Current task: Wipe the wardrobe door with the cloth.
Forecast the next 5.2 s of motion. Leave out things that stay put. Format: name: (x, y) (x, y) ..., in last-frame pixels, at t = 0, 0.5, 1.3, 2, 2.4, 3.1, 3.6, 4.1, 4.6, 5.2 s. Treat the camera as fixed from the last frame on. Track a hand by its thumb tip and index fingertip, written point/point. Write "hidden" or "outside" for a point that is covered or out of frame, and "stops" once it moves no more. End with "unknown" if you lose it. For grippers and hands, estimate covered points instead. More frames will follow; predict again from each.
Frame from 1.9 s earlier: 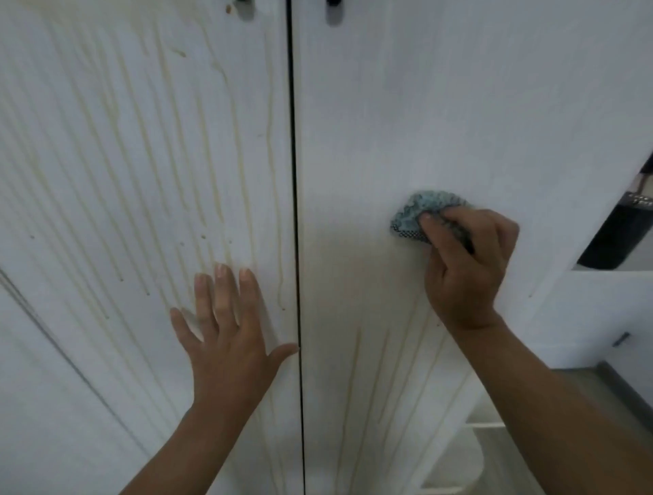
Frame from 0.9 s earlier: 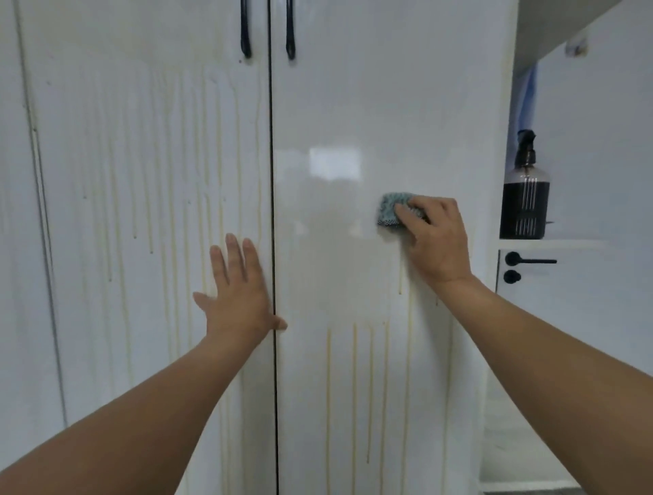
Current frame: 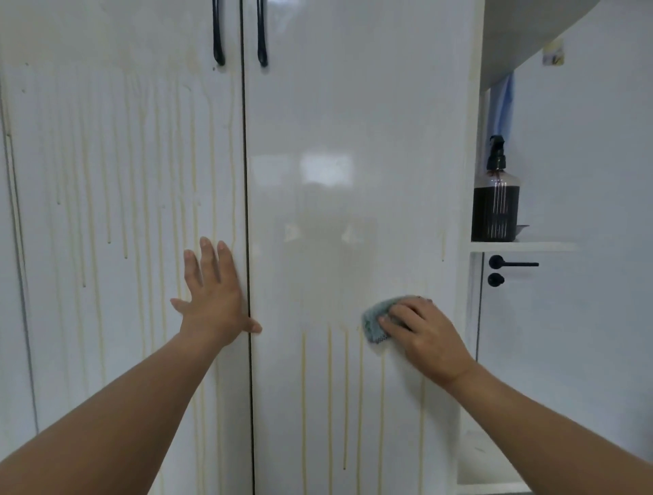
blue-green cloth: (382, 319) (420, 211) (425, 294) (419, 344) (436, 286) (422, 299) (384, 373) (383, 364) (375, 307) (380, 302)
left hand: (263, 331)/(214, 244) (264, 330)/(215, 244) (264, 333)/(215, 245) (264, 333)/(216, 246) (265, 333)/(216, 245) (260, 344)/(226, 270) (249, 427)/(221, 338) (245, 428)/(222, 338) stops
right hand: (392, 317)/(386, 312) (431, 215)/(429, 206) (434, 302)/(429, 291) (437, 350)/(433, 333) (459, 295)/(446, 276) (444, 307)/(440, 279) (402, 384)/(393, 362) (396, 384)/(396, 357) (383, 316)/(382, 301) (385, 320)/(380, 299)

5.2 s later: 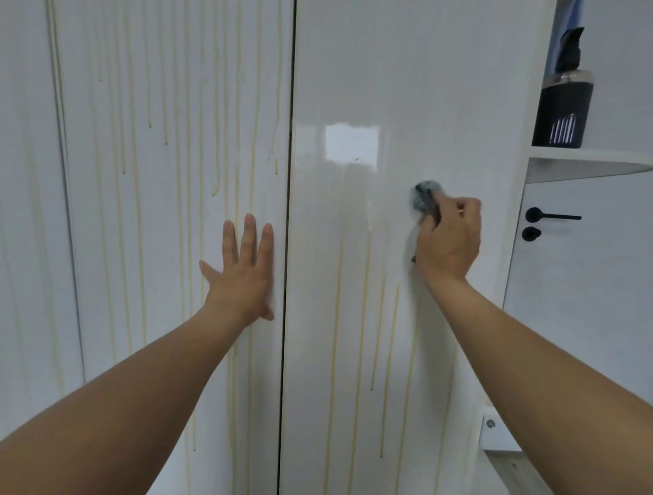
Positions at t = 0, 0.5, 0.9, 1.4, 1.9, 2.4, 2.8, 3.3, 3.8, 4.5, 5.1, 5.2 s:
blue-green cloth: (426, 199) (425, 204) (371, 298) (361, 261) (390, 162) (386, 165) (321, 282) (298, 214) (298, 209) (287, 306) (293, 313) (292, 360)
right hand: (431, 217)/(427, 196) (435, 216)/(429, 198) (393, 292)/(375, 285) (375, 265)/(369, 253) (403, 172)/(396, 157) (397, 173)/(392, 161) (340, 273)/(330, 269) (315, 211)/(312, 202) (316, 211)/(310, 203) (303, 311)/(299, 308) (304, 313)/(304, 306) (309, 352)/(309, 351)

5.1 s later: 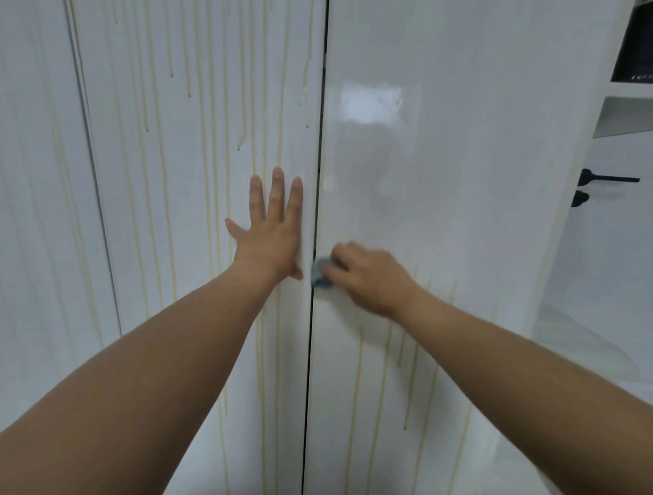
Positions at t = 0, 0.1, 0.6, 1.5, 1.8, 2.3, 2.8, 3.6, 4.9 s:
blue-green cloth: (323, 272) (321, 320) (378, 243) (374, 312) (461, 198) (442, 275) (438, 333) (503, 327) (488, 364)
left hand: (304, 276)/(289, 179) (306, 280)/(288, 179) (304, 279)/(289, 181) (304, 277)/(291, 179) (287, 348)/(275, 246) (294, 358)/(276, 264) (299, 372)/(280, 285) (296, 387)/(286, 316) (291, 428)/(291, 349)
right hand: (334, 272)/(335, 266) (338, 312)/(339, 312) (395, 252)/(387, 244) (381, 308)/(381, 307) (476, 204)/(466, 191) (460, 274)/(449, 262) (453, 332)/(443, 323) (531, 327)/(518, 308) (506, 384)/(495, 358)

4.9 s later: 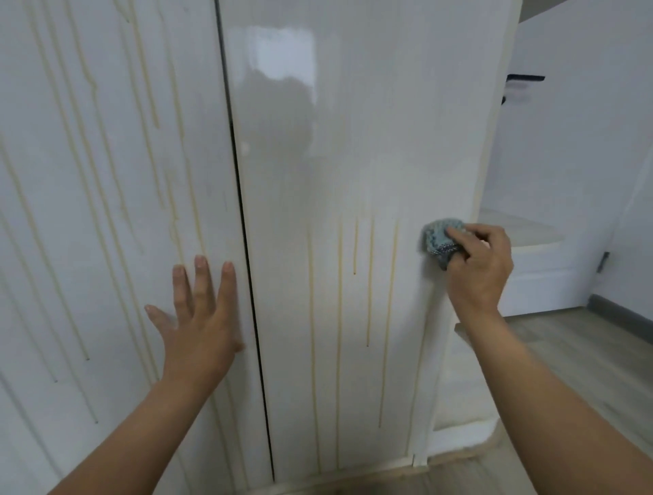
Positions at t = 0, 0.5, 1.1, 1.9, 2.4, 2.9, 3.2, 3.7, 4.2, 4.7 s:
blue-green cloth: (444, 240) (458, 208) (396, 253) (396, 281) (425, 195) (355, 256) (368, 176) (364, 246) (350, 309) (360, 278)
right hand: (463, 254)/(450, 233) (473, 215)/(465, 186) (414, 259)/(404, 243) (410, 281)/(401, 269) (442, 195)/(437, 176) (374, 254)/(365, 243) (390, 180)/(373, 160) (382, 246)/(371, 229) (367, 303)/(356, 292) (377, 289)/(369, 262)

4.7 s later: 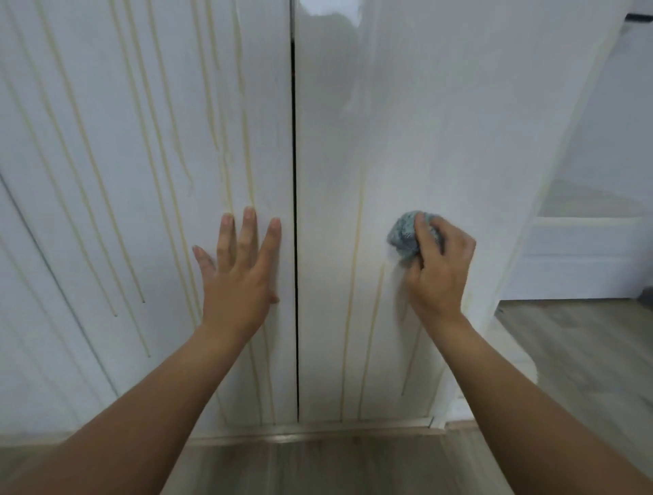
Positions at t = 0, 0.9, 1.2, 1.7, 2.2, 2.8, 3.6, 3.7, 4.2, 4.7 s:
blue-green cloth: (409, 235) (381, 300) (399, 271) (416, 185) (355, 211) (354, 230) (347, 272) (357, 237) (356, 226) (305, 225)
right hand: (426, 248)/(422, 218) (396, 300)/(388, 291) (422, 271)/(414, 262) (432, 187)/(425, 155) (381, 216)/(367, 196) (377, 221)/(365, 204) (361, 267)/(351, 254) (380, 236)/(367, 226) (376, 228)/(365, 216) (321, 216)/(316, 211)

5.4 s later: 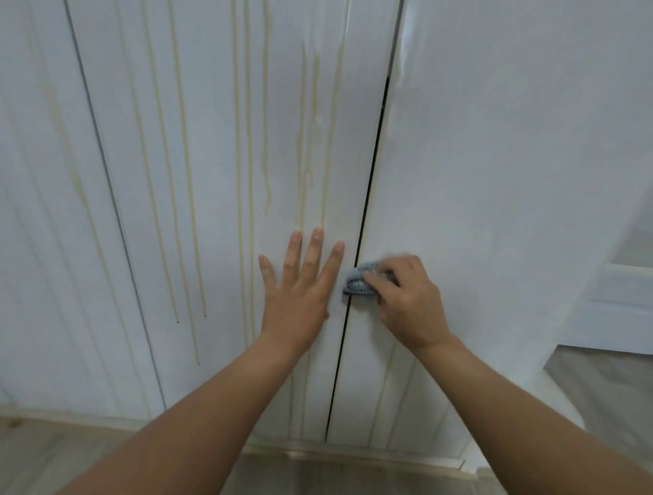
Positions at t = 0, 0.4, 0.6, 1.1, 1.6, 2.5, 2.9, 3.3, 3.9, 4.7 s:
blue-green cloth: (361, 281) (353, 342) (357, 317) (556, 309) (514, 363) (502, 393) (469, 447) (477, 443) (515, 352) (495, 341)
left hand: (323, 318)/(331, 241) (322, 319)/(330, 243) (318, 319)/(329, 244) (325, 347)/(351, 268) (332, 342)/(347, 268) (336, 341)/(351, 273) (322, 341)/(343, 292) (327, 343)/(344, 292) (321, 356)/(348, 294) (321, 355)/(346, 293)
right hand: (381, 276)/(371, 271) (358, 333)/(361, 328) (378, 311)/(368, 302) (586, 329)/(572, 307) (528, 380)/(525, 363) (511, 406)/(516, 390) (479, 463)/(480, 448) (477, 456)/(480, 449) (522, 361)/(531, 350) (508, 359)/(500, 337)

